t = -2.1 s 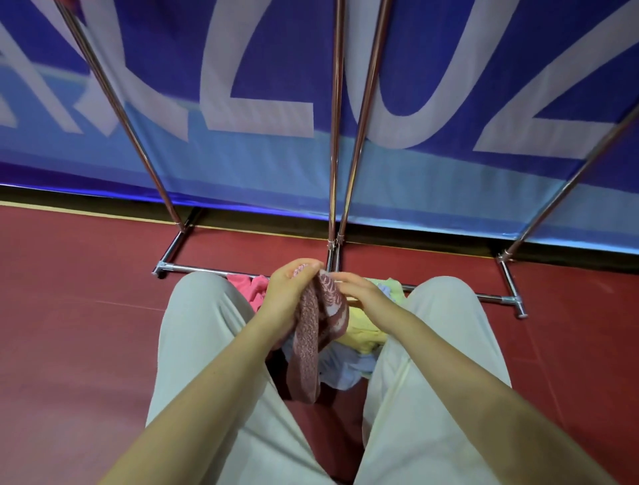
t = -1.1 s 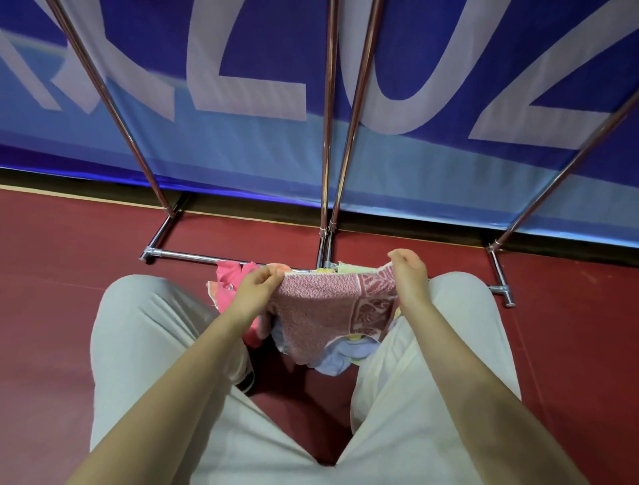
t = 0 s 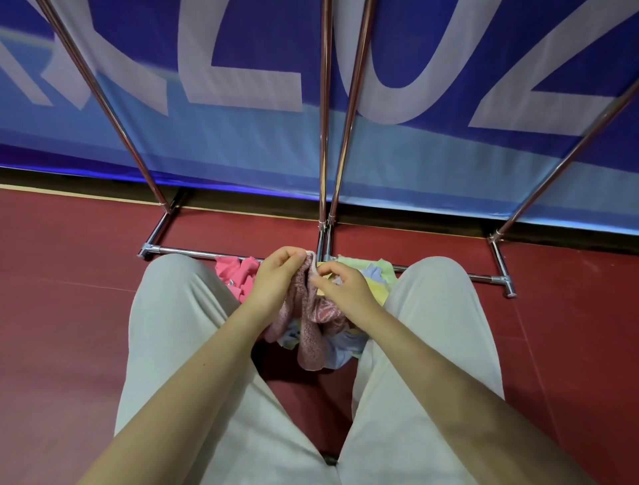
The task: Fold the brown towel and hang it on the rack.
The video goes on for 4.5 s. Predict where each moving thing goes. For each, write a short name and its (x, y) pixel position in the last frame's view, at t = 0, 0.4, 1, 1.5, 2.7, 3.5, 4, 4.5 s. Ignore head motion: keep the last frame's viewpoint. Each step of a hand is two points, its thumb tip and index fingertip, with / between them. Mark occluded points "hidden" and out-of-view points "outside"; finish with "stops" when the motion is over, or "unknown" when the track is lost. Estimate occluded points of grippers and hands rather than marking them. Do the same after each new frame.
pinkish-brown patterned towel: (310, 315) (332, 299) (307, 310) (313, 307) (302, 290) (319, 307) (310, 310) (305, 316)
left hand: (303, 254)/(309, 258) (306, 268)/(298, 281) (306, 259)/(309, 263) (294, 270)/(285, 285) (255, 246)/(261, 255) (307, 253)/(316, 257) (293, 250)/(305, 261) (287, 259)/(293, 273)
right hand: (312, 275)/(313, 278) (399, 242)/(394, 242) (326, 271)/(322, 248) (358, 253)/(352, 251) (374, 268)/(364, 249) (324, 260)/(322, 259) (313, 257)/(309, 252) (308, 254)/(311, 264)

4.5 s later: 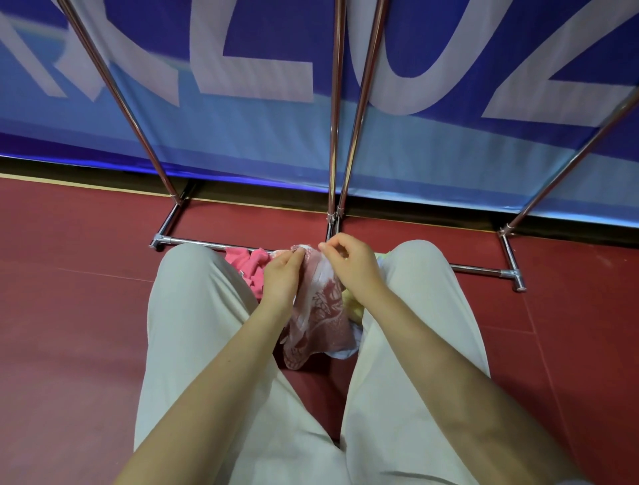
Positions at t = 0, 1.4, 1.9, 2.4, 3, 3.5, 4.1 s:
pinkish-brown patterned towel: (318, 305) (299, 274) (341, 305) (314, 282) (308, 273) (321, 308) (319, 291)
left hand: (300, 249)/(305, 262) (230, 231)/(244, 227) (332, 268)/(338, 282) (260, 231)/(257, 247) (243, 234)/(259, 235) (295, 245)/(301, 235) (300, 245)/(315, 256)
right hand: (321, 244)/(324, 254) (331, 281)/(331, 280) (345, 255)/(338, 263) (348, 276)/(358, 288) (351, 260)/(343, 271) (326, 250)/(325, 254) (322, 255)/(322, 257)

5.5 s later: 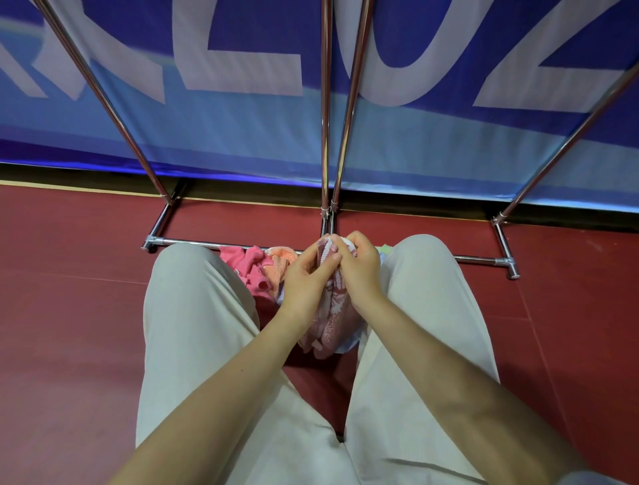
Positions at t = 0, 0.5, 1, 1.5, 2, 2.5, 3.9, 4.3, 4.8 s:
pinkish-brown patterned towel: (332, 305) (317, 299) (279, 279) (297, 264) (311, 270) (336, 254) (299, 267) (301, 282) (324, 301)
left hand: (336, 254)/(341, 245) (292, 244)/(304, 252) (201, 224)/(216, 225) (177, 229)/(192, 227) (219, 229)/(232, 229) (234, 229)/(247, 233) (278, 231)/(296, 232) (282, 229)/(302, 235) (304, 234)/(319, 238)
right hand: (335, 238)/(343, 256) (312, 267)/(325, 275) (328, 309)/(352, 311) (375, 239)/(380, 226) (390, 242)/(395, 243) (420, 209)/(431, 221) (296, 228)/(294, 230) (299, 232)/(303, 222) (322, 231)/(328, 246)

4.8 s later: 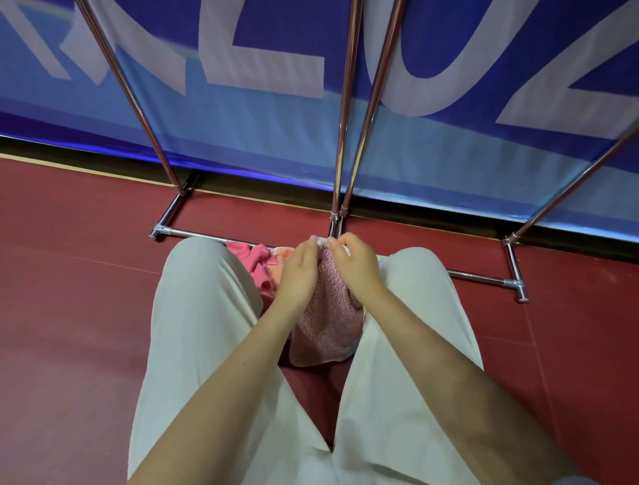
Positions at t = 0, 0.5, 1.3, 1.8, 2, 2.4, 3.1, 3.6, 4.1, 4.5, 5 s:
pinkish-brown patterned towel: (326, 310) (300, 287) (304, 290) (324, 274) (329, 271) (312, 280) (322, 284) (332, 289) (325, 285) (324, 289) (334, 294)
left hand: (313, 240)/(328, 246) (266, 230)/(280, 237) (269, 231)/(282, 235) (276, 232)/(286, 246) (277, 230)/(291, 238) (276, 228)/(292, 232) (294, 233)/(310, 241) (311, 231)/(327, 240) (311, 231)/(325, 231) (297, 225)/(314, 225) (315, 236)/(321, 228)
right hand: (331, 238)/(336, 255) (324, 266)/(325, 249) (340, 252)/(346, 244) (367, 232)/(363, 227) (370, 228)/(367, 226) (327, 265)/(328, 254) (327, 238)/(342, 229) (342, 237)/(342, 243) (331, 238)/(319, 230) (325, 239)/(333, 249) (340, 233)/(342, 246)

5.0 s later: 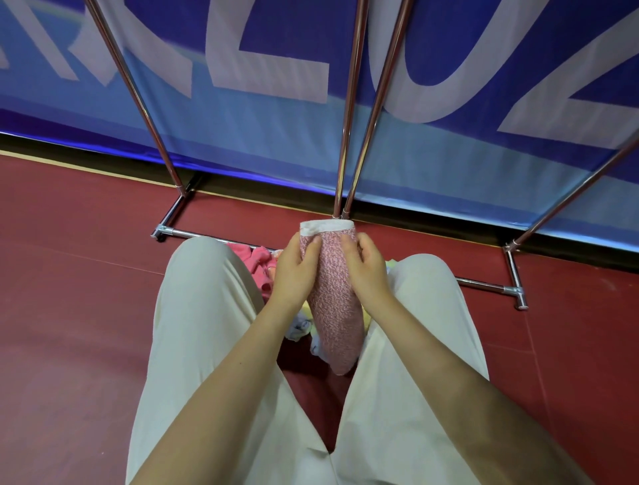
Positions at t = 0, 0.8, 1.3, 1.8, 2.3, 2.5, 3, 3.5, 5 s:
pinkish-brown patterned towel: (334, 297) (275, 277) (284, 231) (274, 140) outside outside outside outside outside
left hand: (317, 239)/(322, 231) (215, 217)/(220, 207) (243, 166)/(263, 166) (197, 73)/(209, 78) outside outside outside outside outside
right hand: (342, 237)/(343, 249) (309, 307)/(300, 297) (301, 249)/(299, 246) (291, 120)/(290, 135) outside outside outside outside (227, 71)/(217, 76)

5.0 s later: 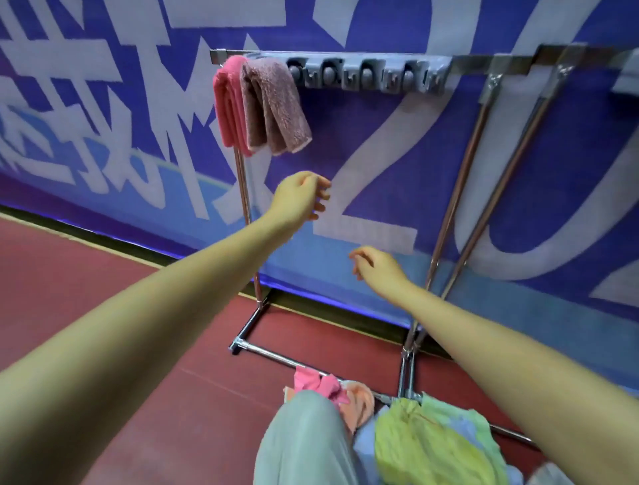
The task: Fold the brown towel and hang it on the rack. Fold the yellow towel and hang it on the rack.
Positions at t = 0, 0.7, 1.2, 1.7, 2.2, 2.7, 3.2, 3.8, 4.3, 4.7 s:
pale yellow towel: (429, 450) (429, 450) (435, 430) (440, 428) (473, 411) outside outside outside outside outside
left hand: (312, 184)/(331, 186) (405, 420)/(412, 426) (412, 424)/(413, 424) (412, 422)/(410, 420) (427, 363)/(436, 355) (448, 451)/(461, 458) (454, 470)/(456, 484) (391, 404)/(394, 405) (349, 397)/(358, 397) (393, 398)/(394, 411)
right hand: (356, 260)/(347, 262) (453, 465)/(447, 469) (442, 451)/(444, 447) (437, 422)/(439, 428) (451, 373)/(447, 375) (468, 456)/(463, 460) (470, 467)/(466, 473) (456, 466)/outside (463, 466)/outside (465, 459)/(466, 462)

